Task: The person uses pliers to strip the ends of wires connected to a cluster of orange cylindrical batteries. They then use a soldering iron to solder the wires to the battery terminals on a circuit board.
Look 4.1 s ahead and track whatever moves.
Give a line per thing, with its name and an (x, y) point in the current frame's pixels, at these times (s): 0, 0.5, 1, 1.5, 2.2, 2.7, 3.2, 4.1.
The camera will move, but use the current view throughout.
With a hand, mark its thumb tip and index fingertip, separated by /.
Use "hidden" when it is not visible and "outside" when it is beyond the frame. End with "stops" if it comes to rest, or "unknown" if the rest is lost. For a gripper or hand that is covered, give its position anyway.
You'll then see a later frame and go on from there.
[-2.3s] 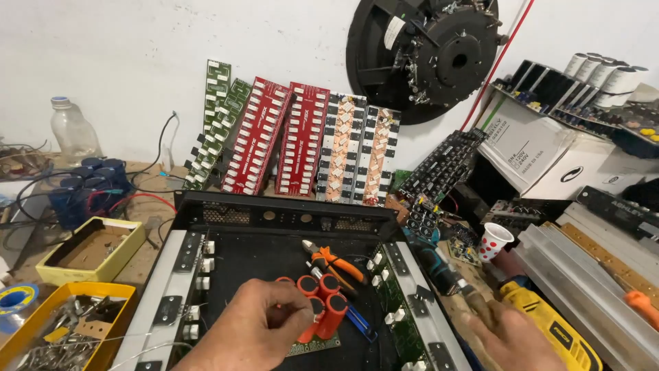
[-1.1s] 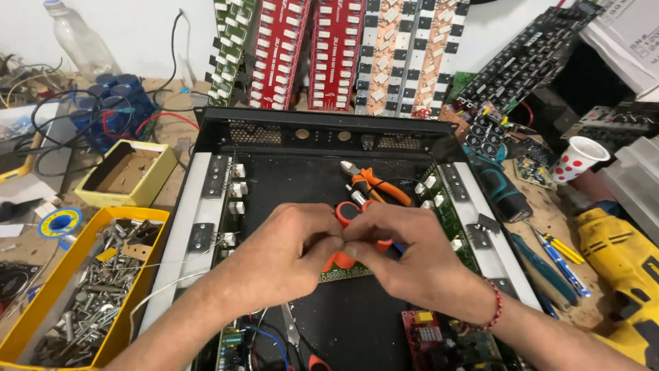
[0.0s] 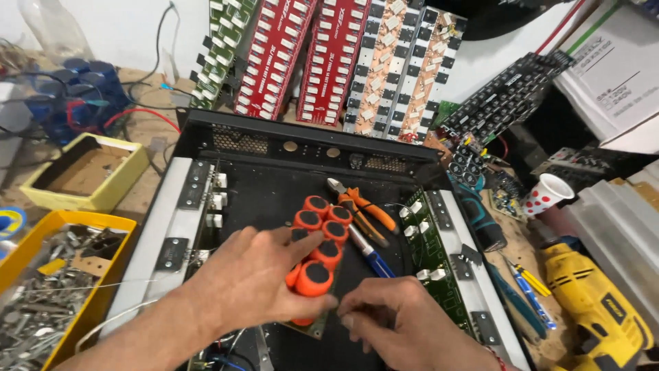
circuit board with orange cylindrical cells: (314, 258) (300, 253) (305, 260) (308, 265) (304, 256) (299, 256) (304, 263) (305, 262)
left hand: (330, 303)/(318, 250) (319, 330)/(306, 259) (291, 316)/(337, 257) (300, 305)/(336, 241) (296, 302)/(335, 243) (297, 296)/(331, 240) (293, 311)/(333, 251) (308, 323)/(310, 305)
right hand: (343, 316)/(338, 321) (330, 319)/(327, 321) (317, 316)/(309, 320) (338, 306)/(336, 312) (331, 313)/(330, 315) (330, 318)/(317, 293) (323, 321)/(324, 331) (329, 321)/(322, 327)

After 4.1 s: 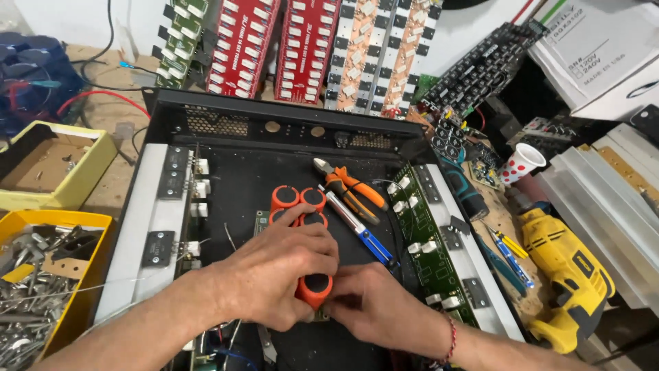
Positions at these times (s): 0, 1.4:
circuit board with orange cylindrical cells: (302, 250) (303, 234)
left hand: (308, 310)/(309, 293) (315, 285)/(323, 251)
right hand: (328, 306)/(321, 313) (348, 292)/(334, 269)

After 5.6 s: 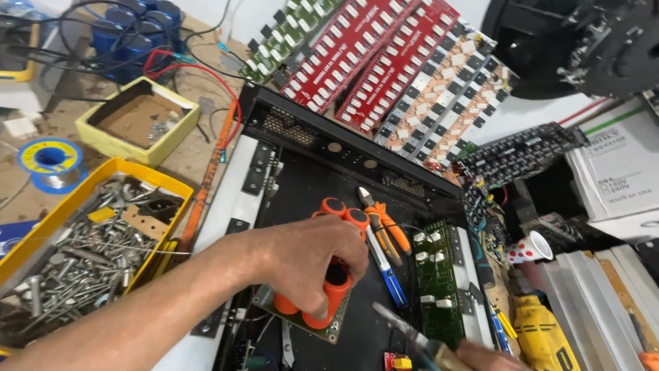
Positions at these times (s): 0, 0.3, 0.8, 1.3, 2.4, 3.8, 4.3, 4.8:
circuit board with orange cylindrical cells: (321, 270) (336, 267) (344, 270) (344, 269) (347, 265) (355, 266) (360, 256) (353, 230)
teal-handled combination pliers: (424, 342) (403, 327) (393, 318) (431, 320) (431, 320) (403, 324) (426, 298) (438, 321)
left hand: (320, 305)/(331, 290) (326, 306)/(342, 296) (334, 313)/(349, 307) (336, 313)/(343, 305) (339, 310)/(338, 294) (350, 311)/(364, 294) (377, 302)/(383, 268) (380, 303)/(373, 268)
right hand: (457, 369)/(449, 353) (406, 368)/(425, 339) (386, 357)/(411, 341) (349, 344)/(347, 318) (356, 328)/(358, 329) (388, 370)/(412, 338) (431, 335)/(436, 345) (423, 367)/(432, 335)

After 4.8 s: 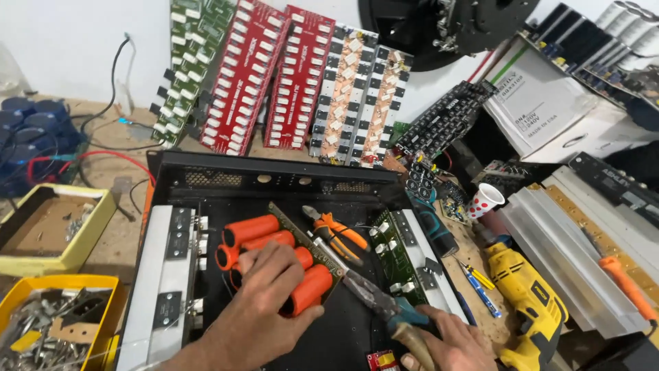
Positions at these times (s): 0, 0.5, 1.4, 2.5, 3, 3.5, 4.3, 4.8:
circuit board with orange cylindrical cells: (276, 260) (283, 264) (280, 267) (299, 280) (302, 284) (301, 286) (286, 293) (290, 293)
teal-handled combination pliers: (391, 309) (384, 309) (378, 312) (382, 322) (381, 325) (387, 326) (389, 331) (385, 331)
left hand: (324, 317)/(302, 288) (321, 309)/(304, 304) (311, 313)/(306, 308) (321, 280)/(339, 274) (335, 276)/(341, 285) (334, 277)/(331, 291) (310, 281)/(313, 296) (328, 292)/(318, 299)
right hand: (395, 356)/(400, 321) (386, 355)/(396, 318) (386, 327)/(406, 313) (381, 352)/(392, 335) (379, 361)/(392, 344) (386, 363)/(400, 348) (384, 361)/(398, 344) (383, 360)/(397, 350)

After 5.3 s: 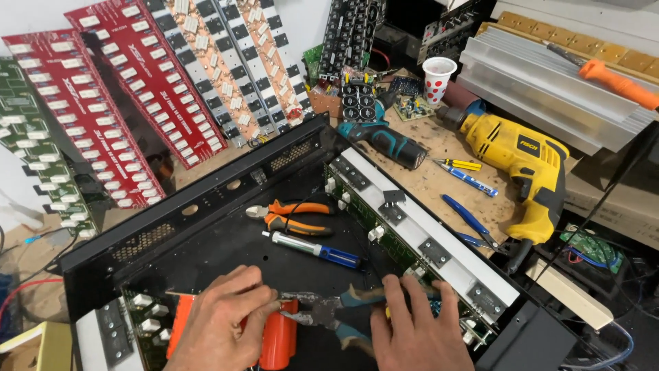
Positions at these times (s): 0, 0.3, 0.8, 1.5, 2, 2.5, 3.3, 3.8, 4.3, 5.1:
circuit board with orange cylindrical cells: (235, 330) (237, 328) (237, 328) (240, 331) (240, 324) (244, 322) (247, 316) (245, 325) (239, 316) (243, 310)
teal-handled combination pliers: (342, 314) (344, 314) (343, 315) (344, 317) (344, 316) (346, 316) (358, 304) (305, 250) (286, 268) (290, 270)
left hand: (277, 296)/(263, 317) (275, 294)/(261, 318) (272, 294)/(257, 323) (268, 297)/(257, 324) (286, 302)/(263, 324) (273, 302)/(265, 327) (266, 316)/(273, 305) (299, 308)/(277, 309) (296, 310)/(282, 322) (303, 302)/(291, 324)
right hand: (371, 329)/(384, 317) (371, 335)/(382, 312) (373, 325)/(385, 320) (373, 324)/(387, 322) (374, 325)/(383, 320) (373, 325)/(379, 316) (397, 328)/(401, 304) (344, 284)/(341, 272) (316, 309)/(314, 294) (314, 322)/(311, 298)

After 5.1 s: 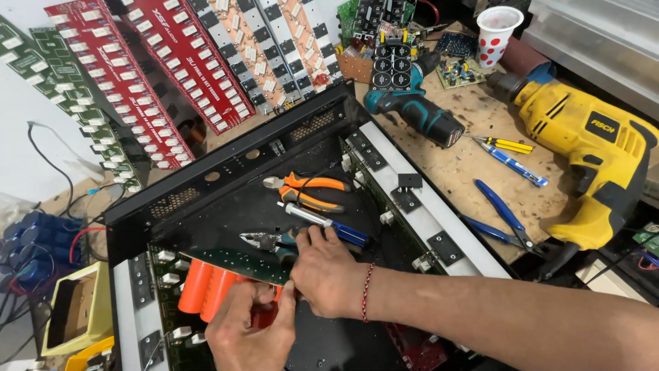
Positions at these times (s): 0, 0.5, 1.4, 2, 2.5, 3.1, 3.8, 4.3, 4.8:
circuit board with orange cylindrical cells: (235, 283) (235, 293) (221, 298) (215, 313) (182, 306) (165, 296) (189, 289) (222, 317) (239, 327)
left hand: (288, 286)/(271, 306) (244, 315)/(238, 302) (240, 349)/(237, 275) (191, 310)/(237, 296) (157, 303)/(211, 275) (203, 317)/(196, 305) (203, 327)/(221, 306) (241, 355)/(223, 367) outside
right hand: (308, 301)/(310, 277) (319, 276)/(312, 268) (266, 306)/(292, 318) (295, 312)/(279, 292) (228, 311)/(227, 301) (221, 304)/(220, 296) (235, 323)/(225, 319) (250, 360)/(244, 360) (275, 357)/(270, 361)

